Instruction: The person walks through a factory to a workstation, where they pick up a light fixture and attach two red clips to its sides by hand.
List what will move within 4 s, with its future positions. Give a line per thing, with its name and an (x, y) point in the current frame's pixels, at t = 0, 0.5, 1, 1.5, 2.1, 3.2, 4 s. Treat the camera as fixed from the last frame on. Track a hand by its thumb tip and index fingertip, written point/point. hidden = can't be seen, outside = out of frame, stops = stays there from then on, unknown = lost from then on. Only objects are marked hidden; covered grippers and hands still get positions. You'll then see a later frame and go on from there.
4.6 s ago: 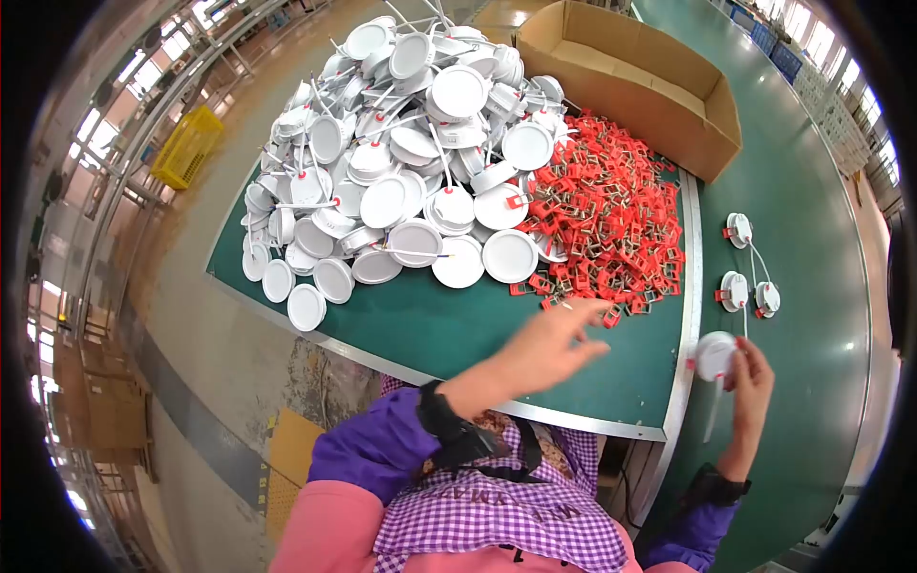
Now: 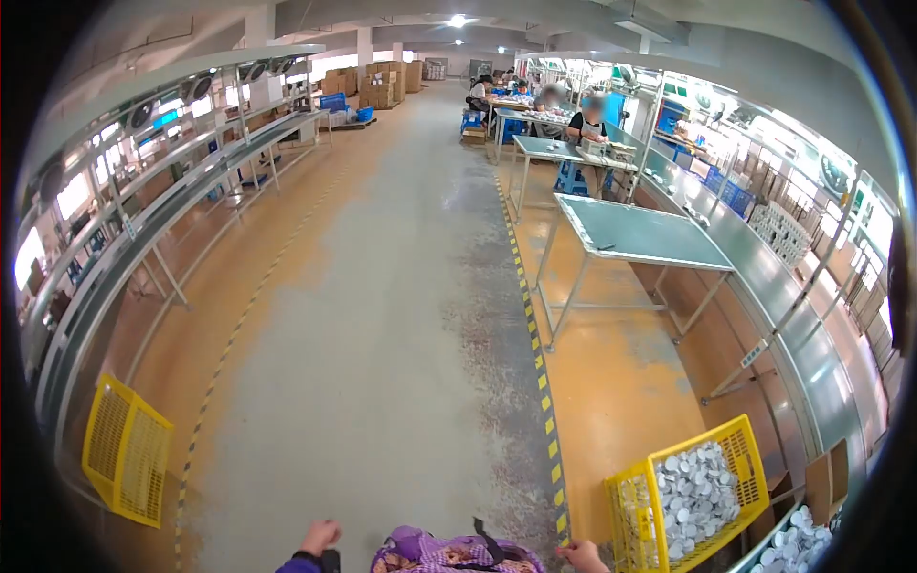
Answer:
small red spring clip: (566, 544) (562, 404) (525, 307) (521, 241) (540, 211) (583, 180) (576, 152)
left hand: (335, 527)/(337, 534) (351, 405)/(349, 412) (373, 301)/(371, 304) (433, 219)/(429, 222) (461, 180)/(460, 183) (551, 154)/(543, 149) (564, 142)/(560, 142)
right hand: (557, 554)/(562, 557) (557, 403)/(559, 408) (523, 305)/(528, 310) (523, 238)/(524, 243) (540, 209)/(541, 213) (584, 179)/(584, 180) (578, 151)/(578, 153)

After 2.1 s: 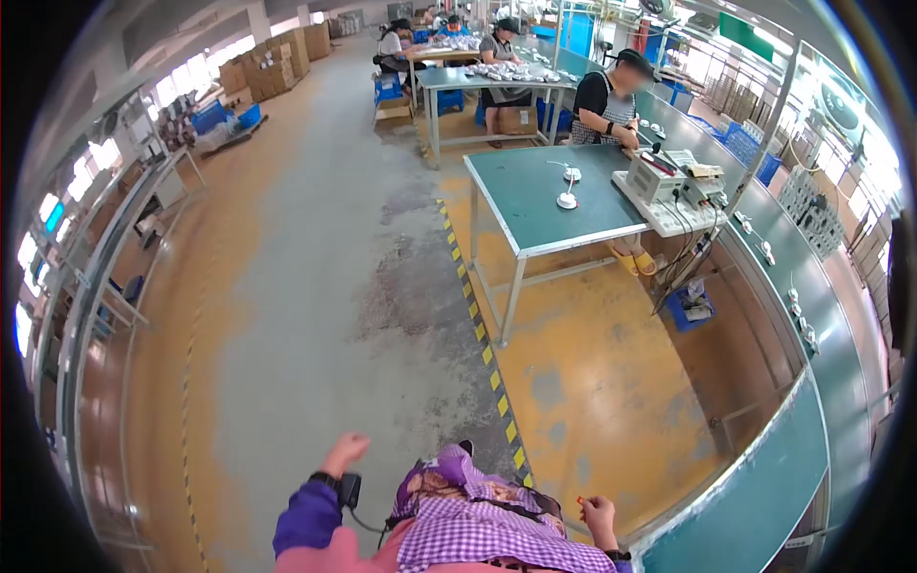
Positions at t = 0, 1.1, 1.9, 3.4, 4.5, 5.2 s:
white round light fixture with cord: (566, 201) (568, 197) (600, 177) (635, 170) (638, 173) (629, 175)
small red spring clip: (580, 500) (658, 305) (632, 208) (639, 175) (641, 179) (633, 181)
left hand: (367, 440)/(367, 447) (570, 214)/(547, 196) (609, 194)/(592, 182) (638, 187)/(634, 184) (639, 187)/(636, 183) (632, 185)/(628, 184)
right hand: (582, 499)/(583, 504) (660, 303)/(660, 306) (636, 207)/(636, 210) (645, 181)/(644, 176) (645, 185)/(644, 181) (638, 187)/(636, 177)

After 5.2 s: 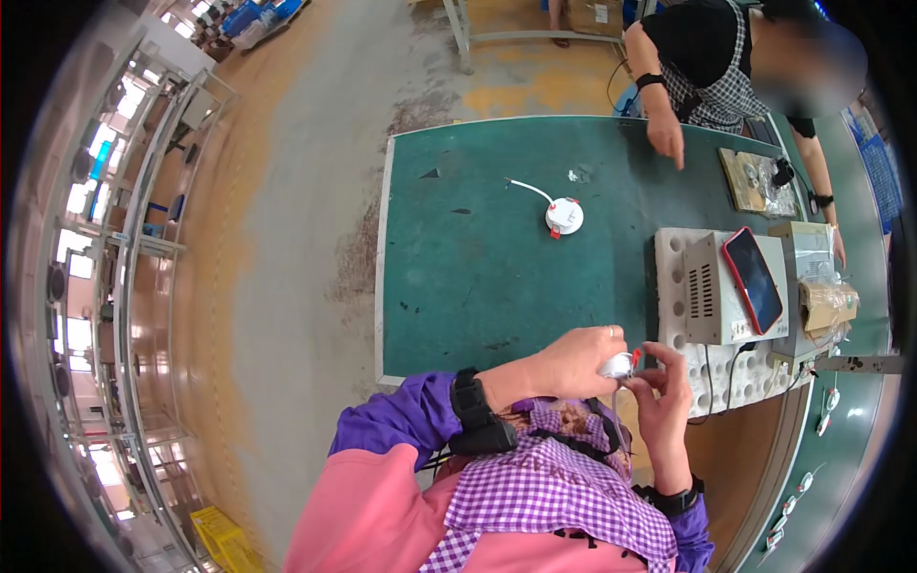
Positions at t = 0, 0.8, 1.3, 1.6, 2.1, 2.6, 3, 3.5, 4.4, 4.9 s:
white round light fixture with cord: (618, 365) (586, 308) (588, 292) (596, 287) (597, 269) (597, 264) stops
small red spring clip: (636, 358) (615, 317) hidden hidden hidden hidden hidden hidden hidden hidden
left hand: (611, 382)/(615, 364) (582, 339)/(593, 310) (579, 323)/(592, 287) (568, 286)/(566, 270) (546, 207)/(542, 203) (558, 196)/(561, 196) (557, 198)/(560, 199) (556, 198)/(557, 202) (553, 196)/(556, 200) (551, 193)/(555, 198)
right hand: (631, 381)/(649, 351) (612, 326)/(614, 316) (605, 319)/(607, 307) (606, 311)/(610, 303) (609, 300)/(615, 291) stops

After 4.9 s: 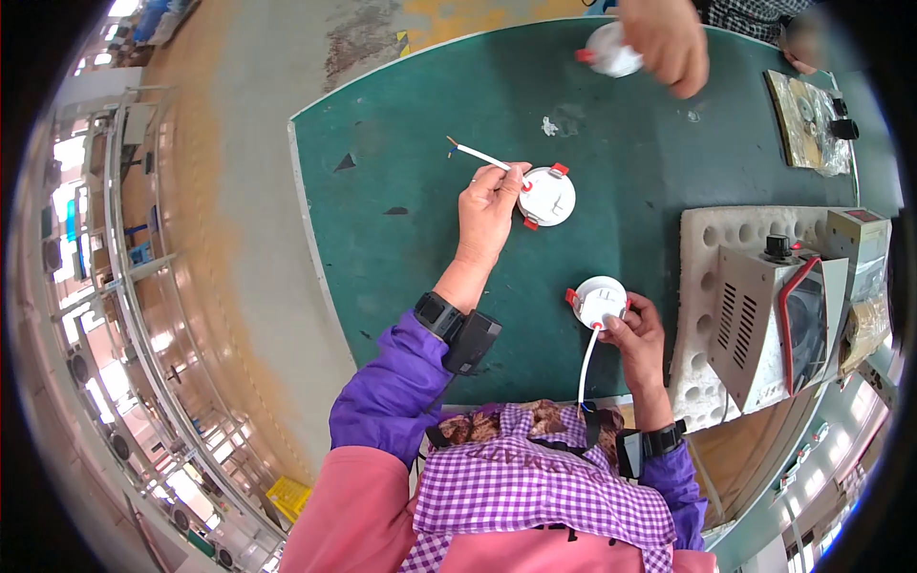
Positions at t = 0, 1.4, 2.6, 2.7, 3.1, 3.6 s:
white round light fixture with cord: (599, 302) (601, 296) (623, 265) (628, 255) (734, 153) (730, 99)
left hand: (516, 170)/(526, 171) (519, 180)/(525, 175) (526, 199)/(529, 173) stops
right hand: (609, 317)/(621, 295) (610, 316)/(621, 294) (631, 286)/(639, 271) (636, 275)/(643, 260) (708, 189)/(731, 187) (593, 288)/(605, 261)

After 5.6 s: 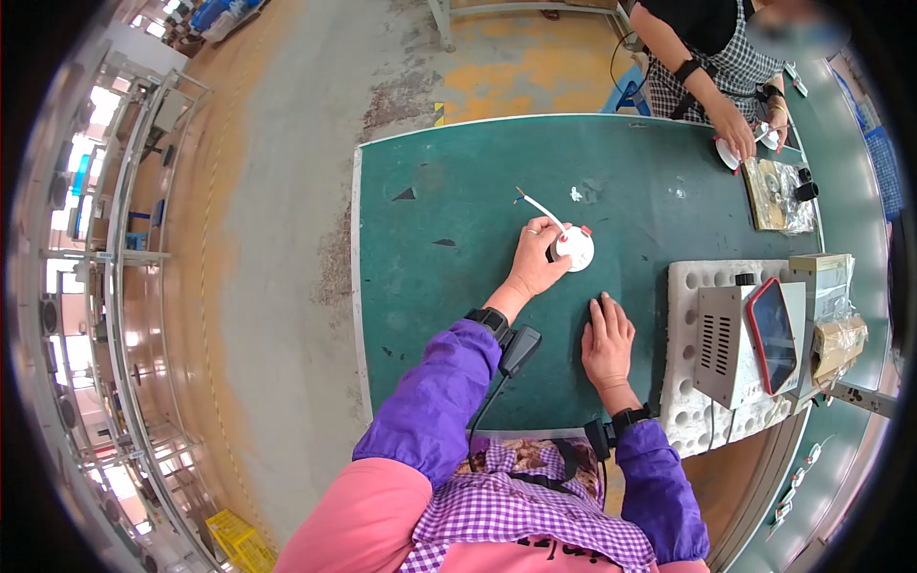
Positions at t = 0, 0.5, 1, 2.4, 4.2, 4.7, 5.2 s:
white round light fixture with cord: (573, 249) (572, 249) (577, 269) (632, 338) hidden hidden hidden
left hand: (566, 257)/(568, 226) (566, 256)/(571, 225) (571, 256)/(577, 246) (624, 331)/(621, 320) unknown

